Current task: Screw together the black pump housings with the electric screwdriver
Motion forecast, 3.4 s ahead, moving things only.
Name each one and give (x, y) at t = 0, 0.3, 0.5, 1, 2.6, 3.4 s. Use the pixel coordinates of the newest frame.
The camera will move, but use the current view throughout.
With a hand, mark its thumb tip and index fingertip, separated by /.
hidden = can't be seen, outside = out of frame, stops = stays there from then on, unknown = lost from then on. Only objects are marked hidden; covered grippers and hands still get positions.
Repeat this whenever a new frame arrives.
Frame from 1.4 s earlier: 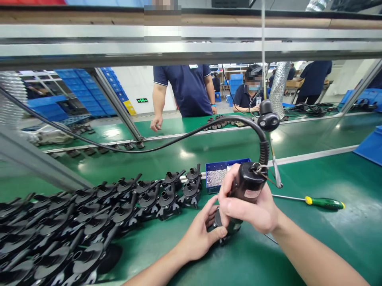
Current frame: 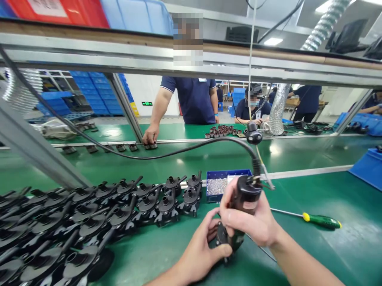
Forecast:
black electric screwdriver: (244, 207) (243, 197) (232, 199) (234, 200) (228, 217) (240, 188)
left hand: (233, 250)/(223, 209) (240, 261)/(228, 213) (241, 262)/(232, 214) (242, 266)/(234, 218) (237, 254)/(232, 216) (226, 236)/(216, 204)
right hand: (223, 214)/(228, 204) (226, 192)/(233, 190) (211, 197)/(218, 195) (215, 199)/(222, 199) (207, 217)/(216, 215) (221, 181)/(231, 178)

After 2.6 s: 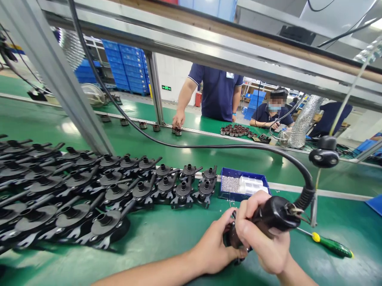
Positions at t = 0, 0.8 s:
black electric screwdriver: (263, 222) (263, 195)
left hand: (248, 258)/(246, 220) (239, 237)/(229, 204)
right hand: (241, 217)/(246, 216) (245, 183)/(254, 183)

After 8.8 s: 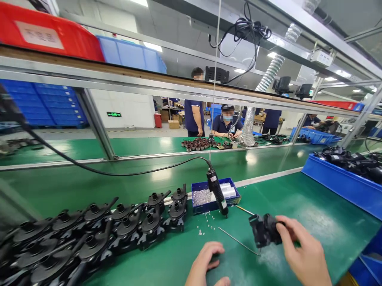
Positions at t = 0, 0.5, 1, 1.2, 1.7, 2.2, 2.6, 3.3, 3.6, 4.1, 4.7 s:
black electric screwdriver: (217, 191) (217, 191) (217, 191) (217, 191) (217, 191) (217, 192) (222, 198) (224, 207) (221, 209) (225, 205) (221, 207)
black pump housing: (265, 230) hidden hidden hidden (267, 208) stops
black pump housing: (53, 272) (53, 272) outside outside (217, 250) (217, 250) (217, 250) (216, 255) (216, 252) (219, 251) (218, 250)

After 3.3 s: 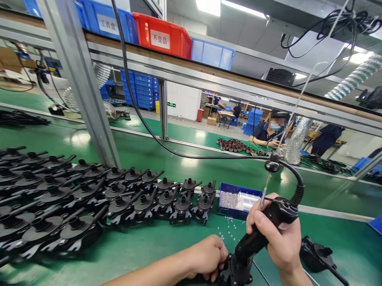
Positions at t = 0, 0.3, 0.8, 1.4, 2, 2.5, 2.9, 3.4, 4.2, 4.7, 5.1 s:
black electric screwdriver: (264, 229) (260, 229) (265, 227) (259, 226) (257, 228) (259, 229) (272, 237) (253, 225) (263, 234) (258, 233) (252, 231)
black pump housing: (235, 273) (238, 272) (240, 271) (240, 270) (238, 270) (239, 272) (239, 272) (239, 272) (242, 277) (240, 276) (237, 271)
left hand: (228, 262)/(223, 265) (232, 275)/(223, 269) (237, 273)/(225, 261) (238, 274)/(224, 258) (234, 270)/(226, 258) (235, 235)/(231, 239) (222, 240)/(224, 248) (223, 246)/(224, 251) outside/(227, 266) (240, 283)/(228, 267) (234, 277)/(226, 260)
right hand: (255, 210)/(260, 212) (250, 220)/(253, 210) (255, 217)/(260, 211) (247, 215)/(251, 209) (245, 222)/(249, 215) (242, 218)/(244, 211) (252, 218)/(257, 216) (237, 212)/(241, 213) (249, 223)/(253, 219) (246, 230)/(248, 223) (240, 223)/(240, 208)

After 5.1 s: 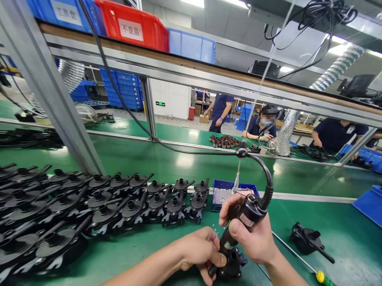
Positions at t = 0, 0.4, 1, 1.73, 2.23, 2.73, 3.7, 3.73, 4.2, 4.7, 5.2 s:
black electric screwdriver: (242, 225) (240, 225) (239, 224) (265, 225) (251, 225) (249, 227) (254, 225) (254, 225) (247, 228) (251, 229) (266, 240)
black pump housing: (230, 265) (229, 266) (228, 266) (230, 268) (230, 268) (230, 269) (233, 274) (233, 275) (232, 274) (229, 270) (236, 266)
left hand: (229, 270)/(221, 255) (229, 273)/(219, 258) (232, 272)/(218, 255) (214, 238)/(215, 250) unknown
right hand: (228, 219)/(229, 204) (226, 211)/(229, 206) (222, 213)/(228, 205) (253, 211)/(256, 206) (234, 221)/(237, 214) (231, 225)/(234, 216) (236, 220)/(240, 214) (237, 220)/(241, 213) (230, 225)/(234, 219) (233, 241)/(233, 225) (244, 262)/(245, 248)

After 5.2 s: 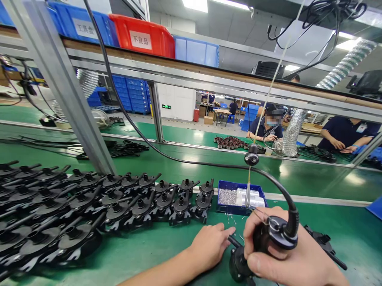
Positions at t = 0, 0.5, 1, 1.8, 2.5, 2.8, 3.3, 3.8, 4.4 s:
black electric screwdriver: (272, 241) (271, 227) (260, 226) (256, 226) (255, 223) (253, 221) (250, 214) (249, 215) (248, 221)
black pump housing: (241, 265) (241, 265) (241, 265) (244, 264) (247, 263) (244, 262) (248, 261) stops
left hand: (227, 243)/(232, 239) (223, 241)/(224, 246) (234, 254)/(226, 256) unknown
right hand: (249, 261)/(250, 248) (252, 212)/(254, 218) (242, 213)/(244, 221) (238, 216)/(242, 216) (238, 212)/(242, 215) (236, 211)/(241, 211) (235, 198)/(243, 201) (231, 205)/(237, 201) (227, 213)/(235, 202)

